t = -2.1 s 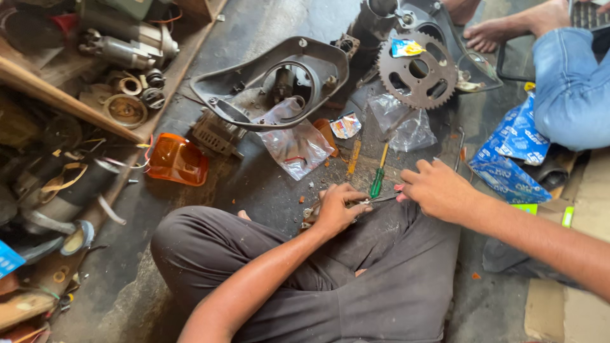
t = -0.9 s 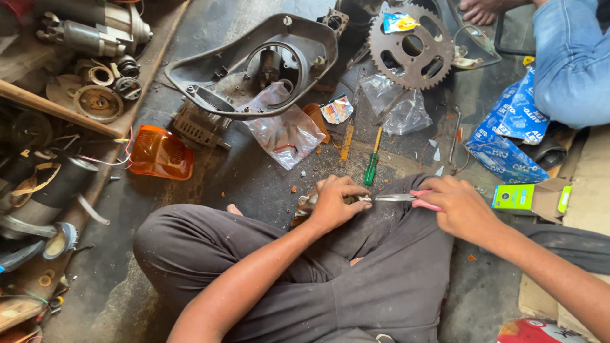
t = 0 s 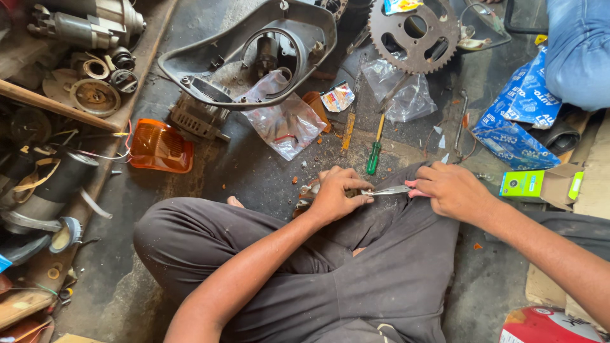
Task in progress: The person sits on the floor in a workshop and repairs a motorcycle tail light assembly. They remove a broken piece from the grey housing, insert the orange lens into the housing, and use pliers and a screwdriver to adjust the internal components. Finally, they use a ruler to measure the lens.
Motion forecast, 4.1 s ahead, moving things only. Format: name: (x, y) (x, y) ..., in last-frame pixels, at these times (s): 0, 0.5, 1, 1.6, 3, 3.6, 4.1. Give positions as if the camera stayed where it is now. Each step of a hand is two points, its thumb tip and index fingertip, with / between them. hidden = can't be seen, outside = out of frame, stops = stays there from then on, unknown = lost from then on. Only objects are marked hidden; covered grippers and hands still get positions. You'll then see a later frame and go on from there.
red-handled needle-nose pliers: (408, 189) (409, 202) (420, 138) (410, 131) stops
light assembly with orange lens: (318, 194) (321, 196) (335, 193) (339, 214) (348, 232) (348, 230) (353, 234)
metal ruler with yellow patch: (353, 110) (353, 110) (353, 110) (353, 110) (361, 173) (362, 197) (369, 201)
left hand: (375, 202)/(374, 189) (373, 201)/(371, 189) (350, 193)/(360, 178) (329, 196)/(327, 183) (351, 201)/(354, 200) (353, 197)/(355, 198) (359, 202)/(359, 201)
right hand: (428, 195)/(411, 188) (414, 208)/(415, 215) (413, 138)/(417, 137) (338, 129)/(361, 121) (370, 234)/(377, 202) (373, 236)/(374, 204) (375, 239)/(380, 206)

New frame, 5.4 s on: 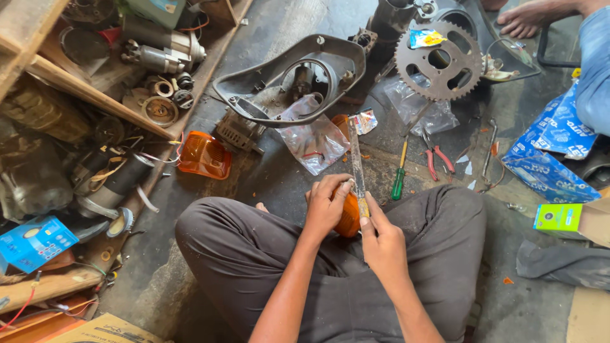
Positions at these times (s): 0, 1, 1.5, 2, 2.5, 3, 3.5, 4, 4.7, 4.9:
metal ruler with yellow patch: (359, 181) (360, 187) (358, 190) (356, 188) (353, 192) (358, 207) (362, 212) (367, 213) (363, 208) (366, 224)
right hand: (366, 218)/(370, 193) (364, 217)/(369, 193) (362, 221)/(367, 197) (365, 228)/(369, 204) (362, 227)/(364, 204) (363, 235)/(366, 209) (362, 215)/(368, 191) (367, 203)/(372, 181) (364, 196)/(367, 175) (366, 211)/(370, 190)

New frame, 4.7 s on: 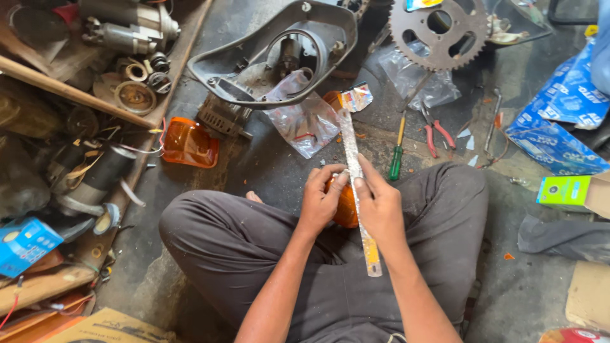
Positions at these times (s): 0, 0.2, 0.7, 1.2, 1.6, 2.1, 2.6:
metal ruler with yellow patch: (358, 192) (362, 209) (368, 200) (364, 218) (369, 222) (367, 222) (376, 221)
left hand: (345, 176)/(345, 169) (344, 173)/(344, 167) (351, 183)/(351, 175) (342, 178)/(342, 172) (347, 180)/(348, 174) (346, 181)/(344, 175) (354, 191)/(352, 184)
right hand: (358, 180)/(361, 157) (361, 196)/(365, 173) (364, 192)/(365, 169) (363, 206)/(366, 181) (365, 208)/(367, 183) (366, 208)/(368, 182) (370, 204)/(368, 181)

